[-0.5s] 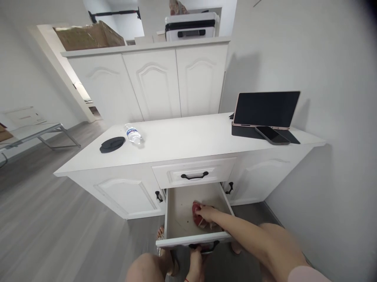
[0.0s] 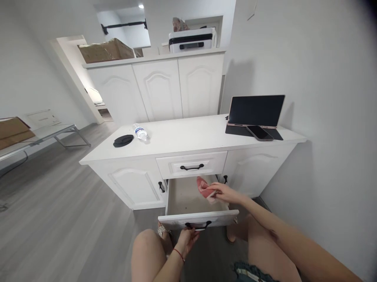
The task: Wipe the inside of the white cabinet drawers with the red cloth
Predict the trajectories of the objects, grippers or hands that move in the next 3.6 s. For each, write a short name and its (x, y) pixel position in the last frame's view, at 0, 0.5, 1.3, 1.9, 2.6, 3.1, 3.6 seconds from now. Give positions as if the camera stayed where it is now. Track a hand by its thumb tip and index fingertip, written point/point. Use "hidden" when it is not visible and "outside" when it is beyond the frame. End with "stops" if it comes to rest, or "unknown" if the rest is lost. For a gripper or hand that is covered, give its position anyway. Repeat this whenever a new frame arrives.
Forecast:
red patterned cloth: (206, 189) (223, 210) (179, 208) (184, 210) (225, 207) hidden hidden
white drawer with black handle: (198, 221) (197, 217) (198, 210) stops
left hand: (196, 229)/(194, 226) (197, 222)/(192, 222) (189, 224)/(189, 223) (181, 241)/(182, 235) (194, 217)/(191, 215) (186, 224)/(184, 221) (172, 232)/(170, 231)
right hand: (214, 197)/(203, 193) (231, 219)/(220, 216) (182, 217)/(173, 210) (184, 224)/(177, 222) (225, 214)/(218, 208) unknown

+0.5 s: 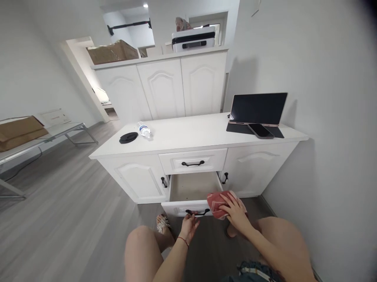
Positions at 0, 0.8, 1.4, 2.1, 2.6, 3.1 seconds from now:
red patterned cloth: (221, 204) (179, 201) (184, 203) (223, 201) hidden hidden
left hand: (196, 213)/(192, 213) (188, 215)/(188, 214) (181, 230)/(183, 226) (194, 209)/(191, 207) (186, 215)/(184, 212) (173, 222)/(171, 221)
right hand: (228, 212)/(218, 209) (182, 208)/(173, 202) (184, 215)/(178, 213) (223, 208)/(217, 202) unknown

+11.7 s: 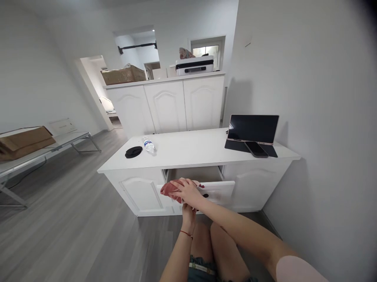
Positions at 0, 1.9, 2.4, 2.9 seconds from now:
red patterned cloth: (176, 190) hidden (201, 194) (238, 191)
left hand: (193, 197)/(191, 196) (168, 213)/(166, 213) (188, 204)/(186, 203) (194, 194)/(190, 197)

